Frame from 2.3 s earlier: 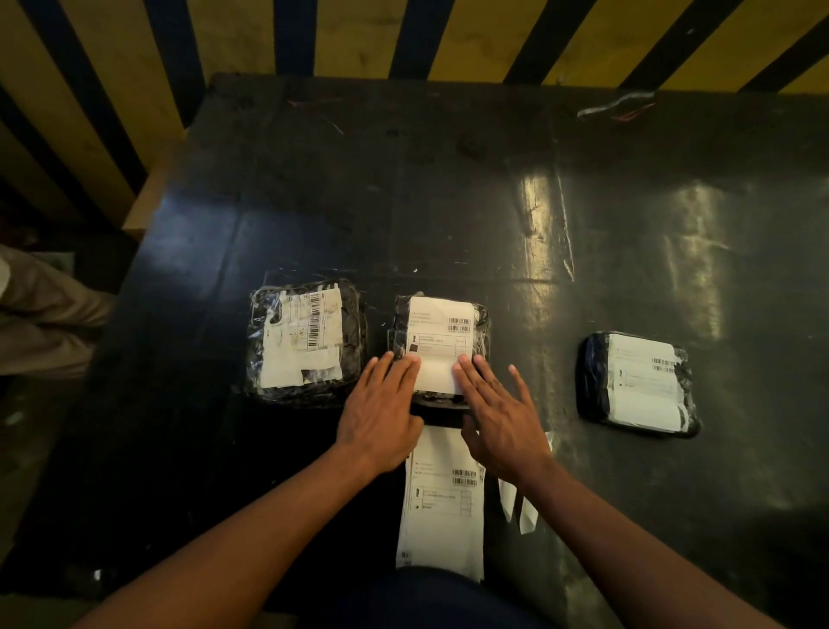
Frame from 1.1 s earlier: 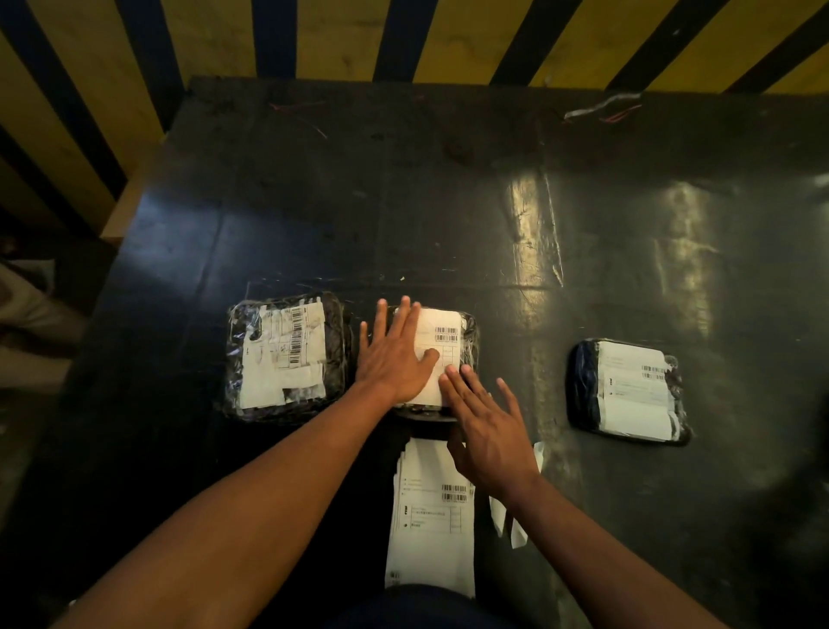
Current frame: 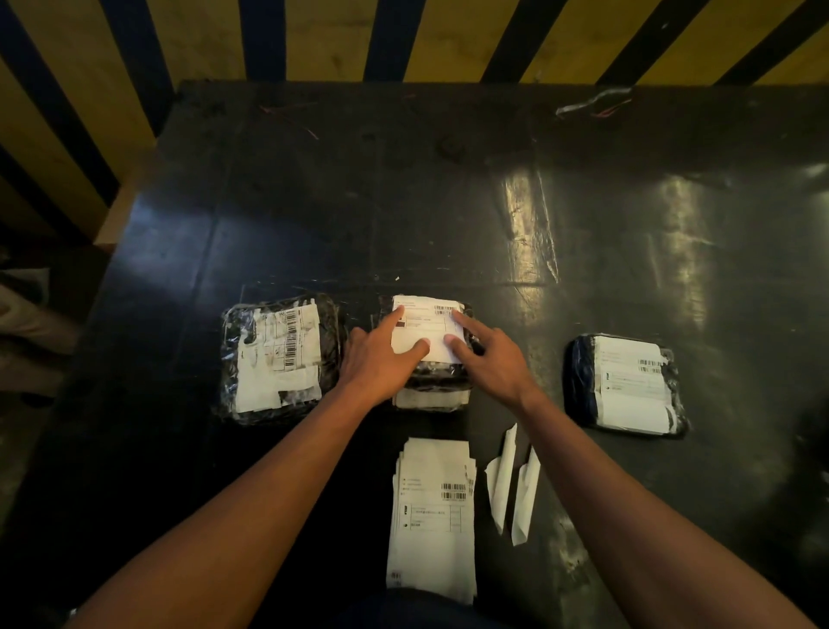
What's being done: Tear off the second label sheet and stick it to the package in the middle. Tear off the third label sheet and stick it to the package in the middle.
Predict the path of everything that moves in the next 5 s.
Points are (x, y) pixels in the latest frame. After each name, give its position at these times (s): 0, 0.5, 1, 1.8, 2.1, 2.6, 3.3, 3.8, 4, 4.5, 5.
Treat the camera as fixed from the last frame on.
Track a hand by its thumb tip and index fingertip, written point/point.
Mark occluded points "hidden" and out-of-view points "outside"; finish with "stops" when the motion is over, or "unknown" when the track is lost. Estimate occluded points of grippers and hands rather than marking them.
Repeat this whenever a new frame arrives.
black plastic-wrapped package: (429, 337) (515, 345) (653, 382) (662, 397) stops
white shipping label: (434, 502) (434, 502) (434, 502) (434, 502) (434, 502) (439, 509) (462, 529) (458, 520) (461, 531) (451, 510) (444, 505)
left hand: (424, 337)/(399, 301) (506, 383)/(481, 312) (642, 423)/(626, 353) (496, 485)/(489, 435) (403, 544)/(399, 498) (408, 551)/(405, 498) (411, 535)/(397, 480) (442, 526)/(443, 475) (444, 536)/(452, 486) (431, 527)/(439, 473) (425, 517)/(435, 463)
right hand: (449, 335)/(456, 309) (536, 358)/(548, 314) (672, 400)/(676, 356) (563, 481)/(559, 446) (470, 543)/(472, 511) (461, 532)/(469, 506) (483, 546)/(482, 502) (514, 558)/(512, 509) (543, 508)/(538, 476) (553, 459)/(544, 434) (542, 461)/(537, 436)

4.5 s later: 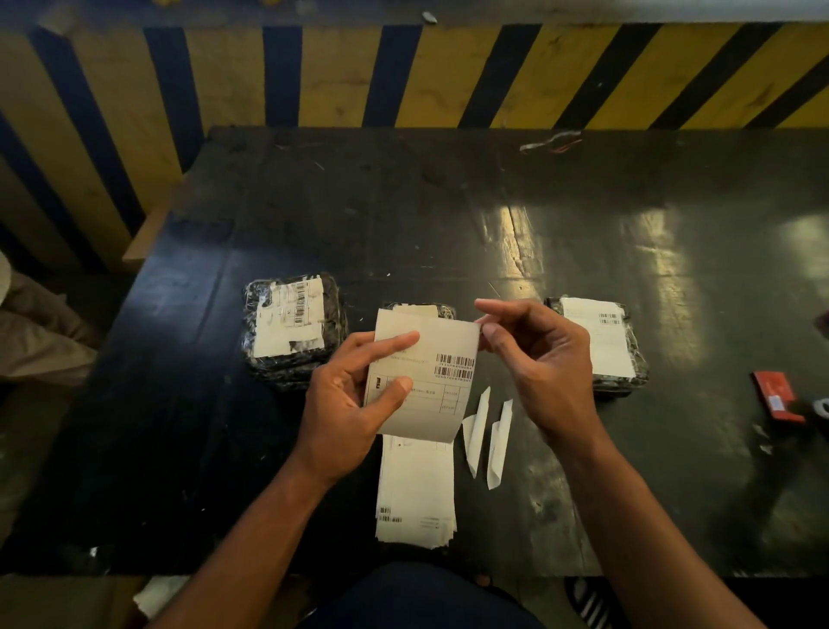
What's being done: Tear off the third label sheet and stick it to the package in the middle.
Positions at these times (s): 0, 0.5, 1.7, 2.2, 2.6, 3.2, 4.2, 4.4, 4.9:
white shipping label: (421, 375) (416, 372) (483, 386) (474, 388) (473, 388) (468, 381) (407, 366) (380, 369) (385, 397)
white label backing paper: hidden hidden hidden hidden hidden hidden (489, 361) (527, 369) (522, 406)
left hand: (406, 383)/(411, 338) (402, 379)/(409, 335) (454, 349)/(446, 323) (452, 353)/(444, 323) (446, 345)/(441, 322) (427, 338)/(437, 319) (373, 370)/(360, 340) (338, 370)/(325, 342) (377, 405)/(366, 368)
right hand: (489, 328)/(482, 309) (481, 327)/(477, 310) (467, 339)/(474, 315) (460, 340)/(469, 315) (461, 341)/(468, 326) (466, 338)/(462, 330) (518, 365)/(532, 341) (569, 371)/(589, 347) (526, 417)/(532, 398)

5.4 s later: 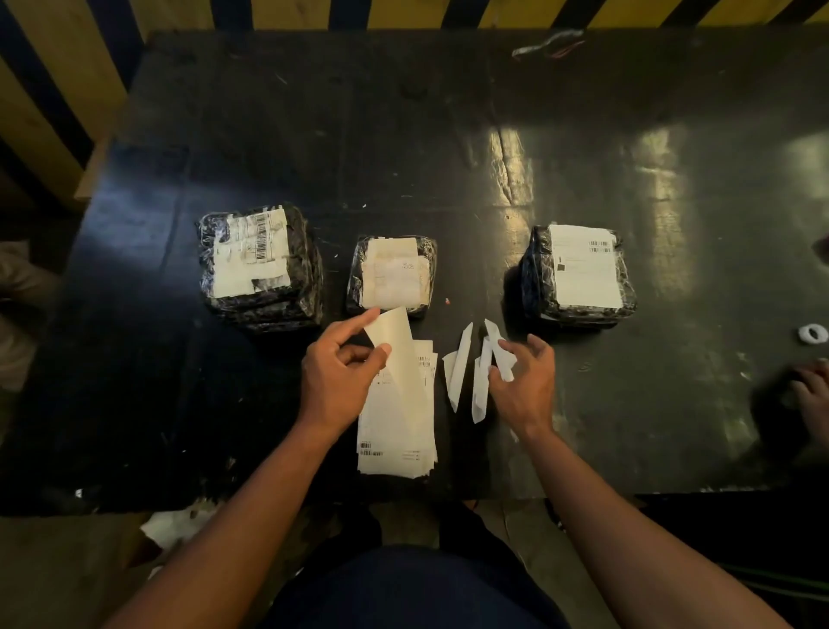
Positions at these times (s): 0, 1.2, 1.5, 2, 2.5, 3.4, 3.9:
white shipping label: (396, 363) (413, 339) (412, 321) (405, 305) (397, 269) stops
white label backing paper: (500, 350) hidden hidden (515, 363) stops
left hand: (385, 347)/(373, 308) (384, 343)/(384, 317) (384, 326)/(382, 299) (378, 314)/(380, 284) (371, 279)/(375, 250) (367, 284)/(369, 255) (379, 282)/(387, 252)
right hand: (491, 366)/(500, 343) (443, 328)/(449, 320) (442, 322)/(441, 298) (429, 307)/(433, 288) (414, 269)/(420, 257) (406, 274)/(416, 257) (405, 296)/(396, 260)

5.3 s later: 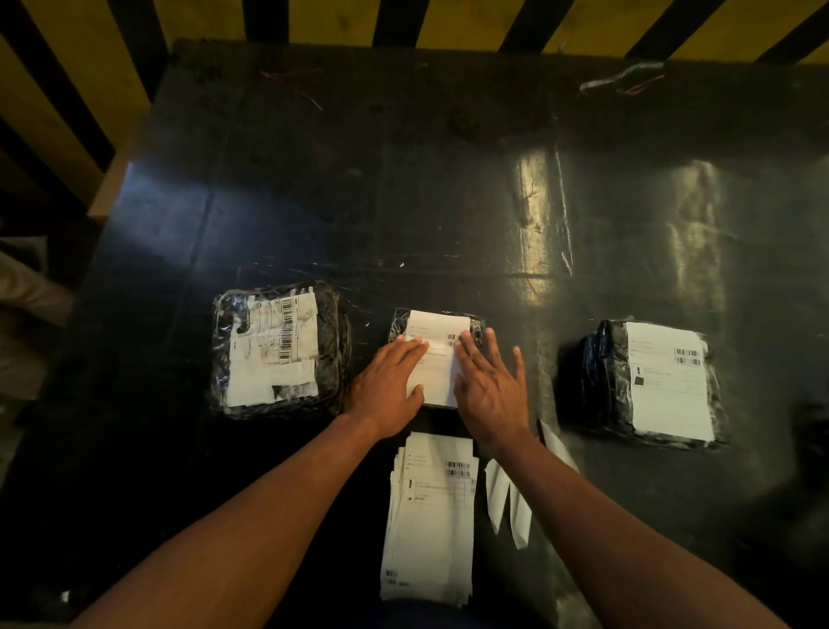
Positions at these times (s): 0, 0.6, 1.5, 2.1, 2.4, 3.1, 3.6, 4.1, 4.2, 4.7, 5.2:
black plastic-wrapped package: (437, 357) (437, 357) (437, 357) (437, 357) (437, 357) (437, 357) (437, 357) (437, 357) (437, 357) (439, 357) (506, 368)
white shipping label: (437, 358) (437, 358) (437, 358) (437, 358) (437, 358) (437, 358) (437, 358) (437, 358) (437, 358) (436, 356) (502, 364)
left hand: (422, 380)/(422, 335) (421, 385)/(423, 338) (411, 406)/(430, 356) (408, 437)/(410, 381) (416, 422)/(423, 366) (431, 387)/(437, 336) (451, 366)/(448, 322) (419, 374)/(413, 324) (416, 382)/(408, 335) (416, 371)/(406, 329) (476, 383)/(464, 326)
right hand: (454, 373)/(458, 336) (446, 407)/(440, 369) (455, 414)/(450, 373) (452, 423)/(450, 373) (453, 423)/(450, 372) (454, 426)/(449, 371) (450, 431)/(449, 373) (448, 409)/(449, 372) (450, 394)/(455, 355) (446, 369)/(456, 330) (520, 376)/(536, 332)

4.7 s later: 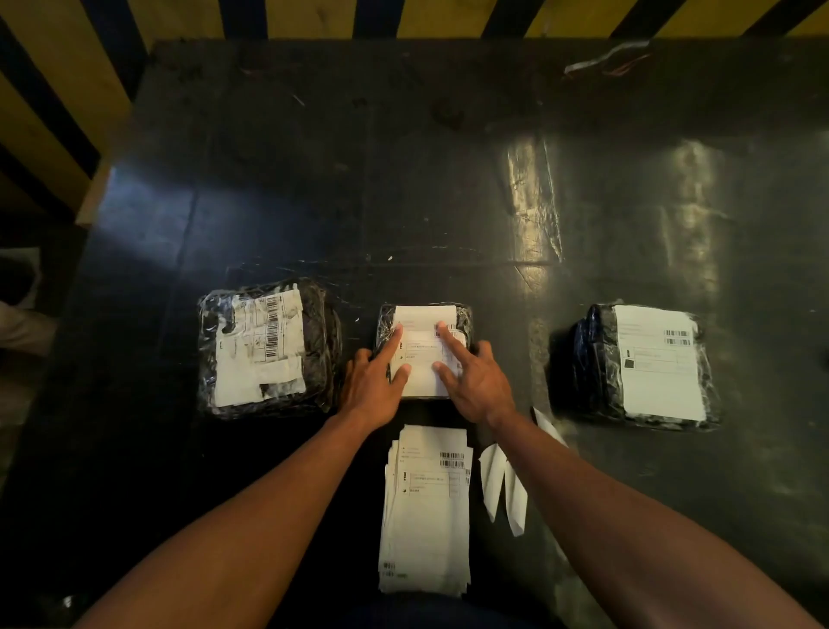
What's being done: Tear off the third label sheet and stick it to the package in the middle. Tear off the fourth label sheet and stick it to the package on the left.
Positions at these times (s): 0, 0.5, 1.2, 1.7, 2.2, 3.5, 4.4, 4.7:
black plastic-wrapped package: (426, 349) (486, 352) (687, 363) (695, 372) stops
white shipping label: (425, 349) (489, 354) (693, 364) (704, 372) stops
white shipping label: (430, 489) (430, 489) (430, 489) (430, 489) (431, 514) (453, 516) (428, 575) (429, 586)
left hand: (406, 365)/(394, 323) (464, 373)/(448, 317) (659, 391)/(653, 329) (507, 442)/(506, 395) (392, 533)/(390, 487) (408, 498)/(397, 449) (412, 544)/(413, 489) (412, 550)/(417, 497)
right hand: (435, 361)/(444, 321) (507, 364)/(521, 320) (717, 377)/(718, 336) (643, 441)/(648, 405) (456, 533)/(466, 520) (486, 524)/(490, 506) (505, 522)/(522, 495) (536, 510)/(548, 503)

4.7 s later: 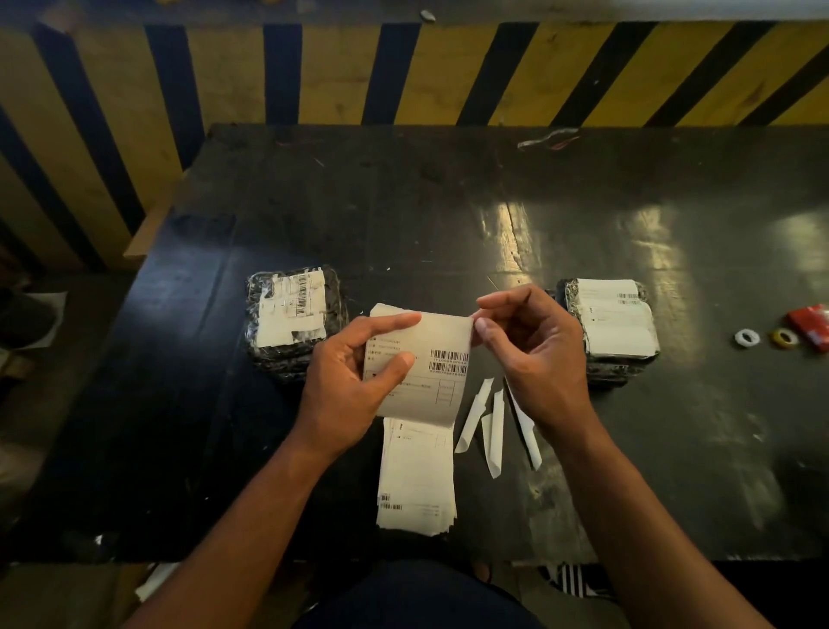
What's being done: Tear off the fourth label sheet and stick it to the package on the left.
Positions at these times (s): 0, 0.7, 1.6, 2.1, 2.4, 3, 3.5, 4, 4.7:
white label backing paper: (526, 428) (526, 428) (526, 428) (526, 428) (526, 428) (526, 428) (526, 428) (501, 431) (509, 420)
white shipping label: (418, 366) (425, 350) (452, 339) (439, 334) (426, 309) (393, 343) (375, 371) (414, 391) (413, 383)
white label backing paper: hidden hidden hidden hidden (454, 316) (484, 361) (534, 379) (514, 399) (521, 405)
left hand: (408, 357)/(411, 319) (418, 341)/(413, 302) (427, 324)/(429, 302) (415, 320)/(420, 299) (424, 326)/(408, 291) (358, 346)/(346, 316) (369, 370)/(361, 339) (401, 387)/(393, 353) (414, 378)/(401, 336)
right hand: (480, 322)/(485, 310) (473, 317)/(479, 304) (474, 319)/(475, 310) (449, 327)/(450, 310) (446, 329)/(462, 299) (516, 364)/(531, 338) (534, 398)/(536, 373) (509, 434)/(506, 405) (414, 390)/(419, 366)

